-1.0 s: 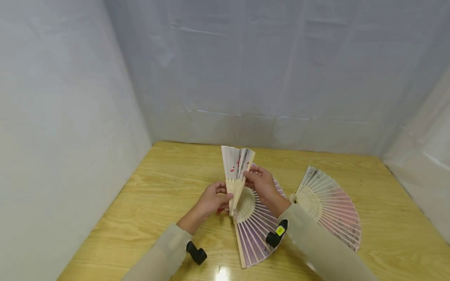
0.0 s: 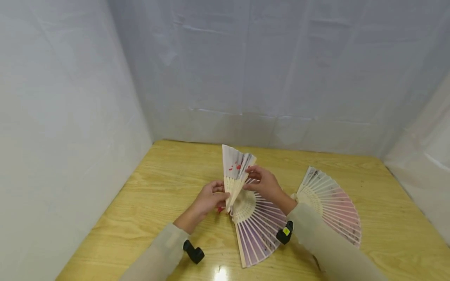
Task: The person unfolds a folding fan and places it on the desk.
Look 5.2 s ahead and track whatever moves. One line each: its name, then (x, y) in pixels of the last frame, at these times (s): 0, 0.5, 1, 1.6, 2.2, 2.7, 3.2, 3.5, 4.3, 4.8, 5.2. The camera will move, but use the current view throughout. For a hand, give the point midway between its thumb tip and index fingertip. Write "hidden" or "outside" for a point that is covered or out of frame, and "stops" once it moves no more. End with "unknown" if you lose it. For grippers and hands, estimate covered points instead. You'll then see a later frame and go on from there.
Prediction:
white folding fan with red blossoms: (237, 173) (238, 173) (237, 173) (236, 172) (236, 171) (233, 169) (231, 166) (229, 165) (229, 168) (230, 169) (224, 177)
left hand: (224, 188) (222, 187) (217, 185) (214, 182) (213, 181) (209, 178) (206, 176) (202, 174) (200, 171) (198, 171) (192, 171)
right hand: (238, 178) (239, 180) (242, 186) (242, 188) (243, 190) (242, 192) (239, 195) (237, 197) (227, 211) (226, 216) (212, 220)

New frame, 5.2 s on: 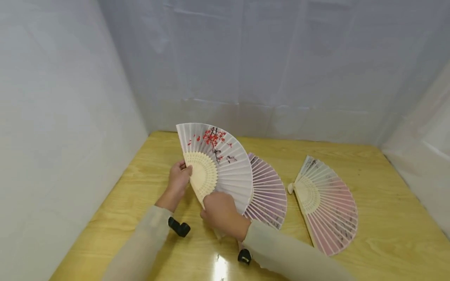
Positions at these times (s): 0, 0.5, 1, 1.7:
white folding fan with red blossoms: (217, 168) (212, 175) (202, 180) (193, 186)
left hand: (186, 162) (183, 162) (176, 167) (166, 174)
right hand: (203, 210) (188, 212) (175, 217) (165, 225)

